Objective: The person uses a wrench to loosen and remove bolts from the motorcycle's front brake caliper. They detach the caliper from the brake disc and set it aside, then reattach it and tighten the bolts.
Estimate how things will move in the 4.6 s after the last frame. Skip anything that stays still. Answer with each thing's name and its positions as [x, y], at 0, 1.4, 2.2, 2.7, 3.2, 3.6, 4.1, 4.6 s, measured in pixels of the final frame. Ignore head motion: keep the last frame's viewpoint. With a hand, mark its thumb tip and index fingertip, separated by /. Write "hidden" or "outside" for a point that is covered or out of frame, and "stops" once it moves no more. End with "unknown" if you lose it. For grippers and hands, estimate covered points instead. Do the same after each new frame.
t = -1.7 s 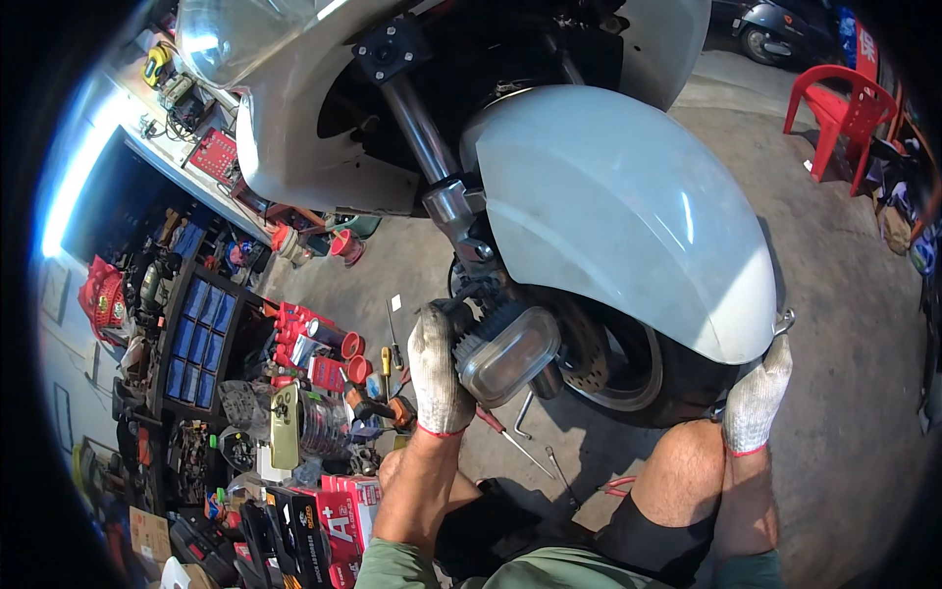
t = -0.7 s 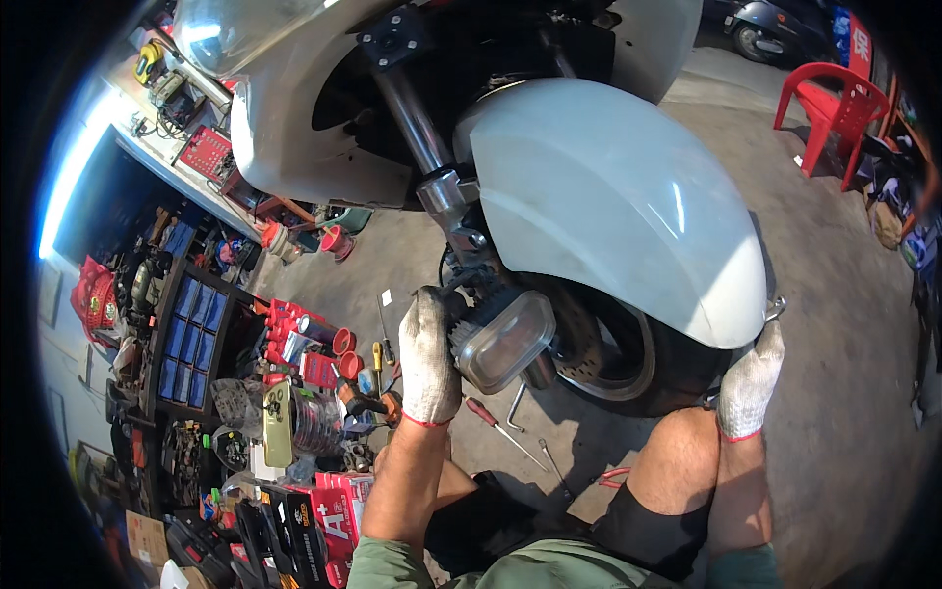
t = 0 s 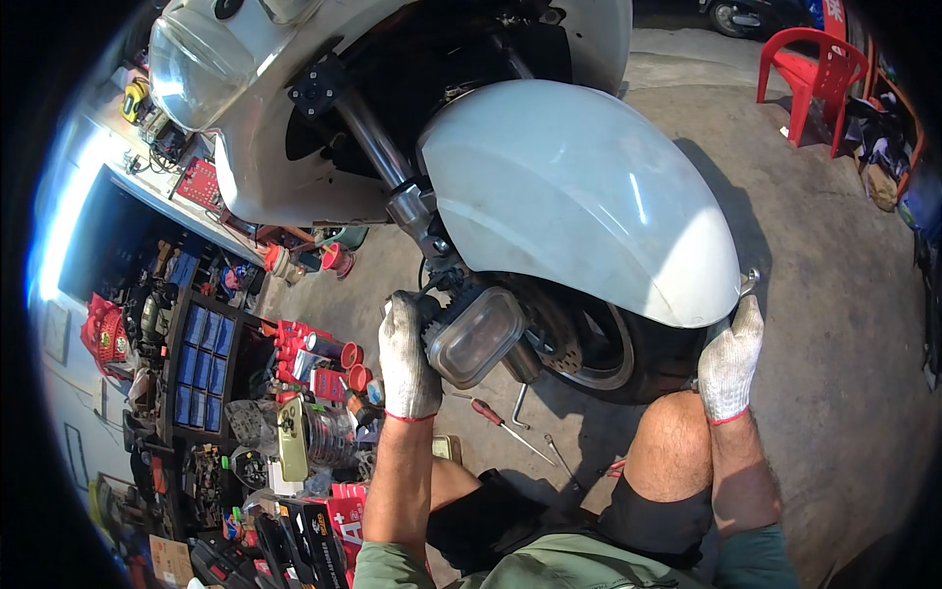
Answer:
silver L-shaped socket wrench: [733, 321] [645, 361] [664, 354] [668, 362] [684, 390] [717, 416] [546, 393] [482, 409]
motorcycle front wheel assembly with white fender and lamps: [571, 269] [529, 290] [541, 281] [543, 283] [551, 286] [551, 276] [528, 261] [521, 265]
left hand: [397, 296]/[425, 306] [537, 402]/[505, 370] [567, 408]/[526, 369] [571, 405]/[531, 369] [598, 406]/[554, 367] [622, 408]/[605, 358] [610, 406]/[623, 382] [464, 417]/[476, 411]
right hand: [720, 303]/[721, 271] [638, 357]/[623, 325] [652, 359]/[651, 314] [649, 371]/[651, 324] [677, 354]/[668, 323] [754, 370]/[738, 347] [532, 353]/[520, 343] [516, 416]/[497, 379]

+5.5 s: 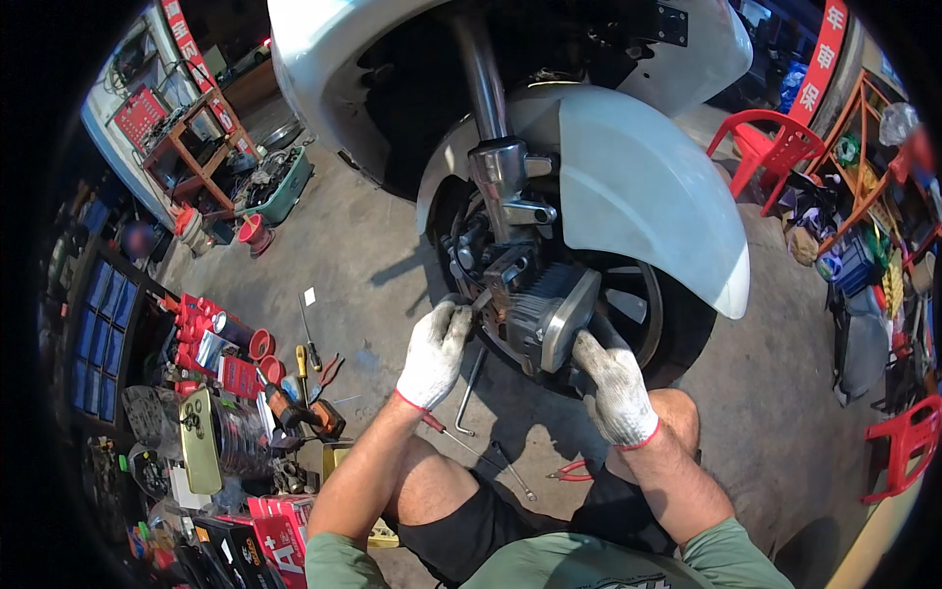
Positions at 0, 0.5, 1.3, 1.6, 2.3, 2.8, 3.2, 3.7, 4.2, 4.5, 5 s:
silver L-shaped socket wrench: [474, 306] [475, 307] [477, 309] [476, 306] [476, 258] [469, 274] [475, 291] [475, 262] [472, 280] [478, 297] [483, 290]
left hand: [467, 312]/[467, 322] [473, 309]/[472, 321] [469, 313]/[474, 317] [466, 317]/[469, 311] [421, 262]/[436, 254] [432, 290]/[439, 278] [461, 299]/[460, 296] [430, 270]/[442, 261] [450, 294]/[447, 292] [469, 307]/[472, 299] [459, 308]/[472, 295]
right hand: [575, 335]/[559, 320] [584, 321]/[555, 308] [571, 319]/[556, 296] [577, 277]/[557, 272] [576, 275]/[555, 271] [577, 275]/[555, 274] [579, 277]/[553, 273] [579, 279]/[561, 270] [582, 275]/[560, 265] [579, 278]/[556, 271] [592, 282]/[569, 282]

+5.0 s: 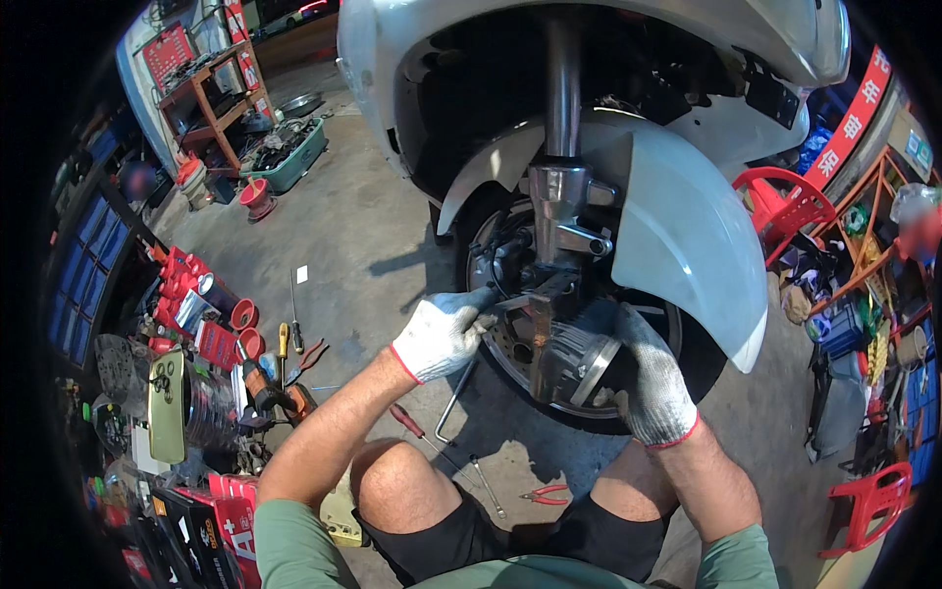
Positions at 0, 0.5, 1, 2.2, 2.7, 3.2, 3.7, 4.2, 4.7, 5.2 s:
silver L-shaped socket wrench: [503, 305] [508, 276] [496, 308] [496, 278] [490, 318] [495, 334] [489, 302] [491, 283] [449, 283] [450, 294]
left hand: [476, 320]/[491, 308] [459, 270]/[467, 265] [479, 318]/[476, 322] [448, 268]/[454, 266] [480, 328]/[478, 329] [485, 344]/[489, 340] [478, 314]/[471, 308] [455, 284]/[458, 274] [429, 281]/[436, 280] [398, 279]/[407, 262]
right hand: [623, 318]/[595, 313] [620, 320]/[589, 311] [614, 327]/[588, 307] [612, 318]/[580, 315] [610, 322]/[586, 304] [608, 330]/[588, 311] [607, 328]/[586, 304] [596, 338]/[582, 310] [587, 406]/[569, 375] [603, 520]/[603, 443]

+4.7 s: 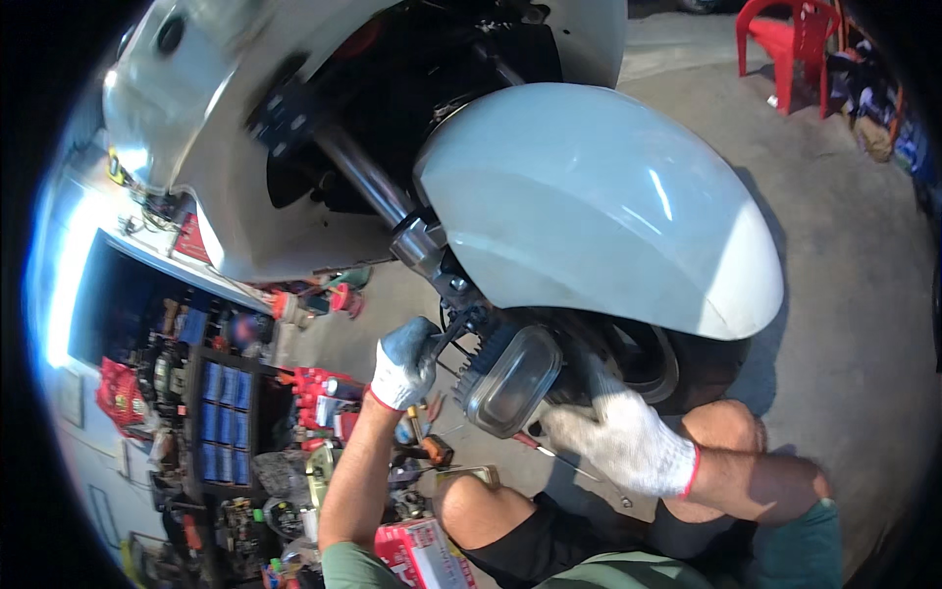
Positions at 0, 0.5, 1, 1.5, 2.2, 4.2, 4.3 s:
silver L-shaped socket wrench: [446, 336] [450, 345] [455, 353] [459, 362] [491, 339] [501, 338] [501, 338]
left hand: [428, 343]/[432, 339] [414, 347]/[417, 330] [416, 353]/[419, 340] [454, 370]/[460, 369] [481, 352]/[488, 358] [491, 354]/[496, 360] [491, 354]/[496, 360]
right hand: [540, 428]/[553, 388] [572, 541]/[558, 465] [578, 542]/[551, 474] [606, 400]/[605, 365] [545, 341]/[553, 307] [544, 317]/[551, 298] [543, 318]/[549, 300]

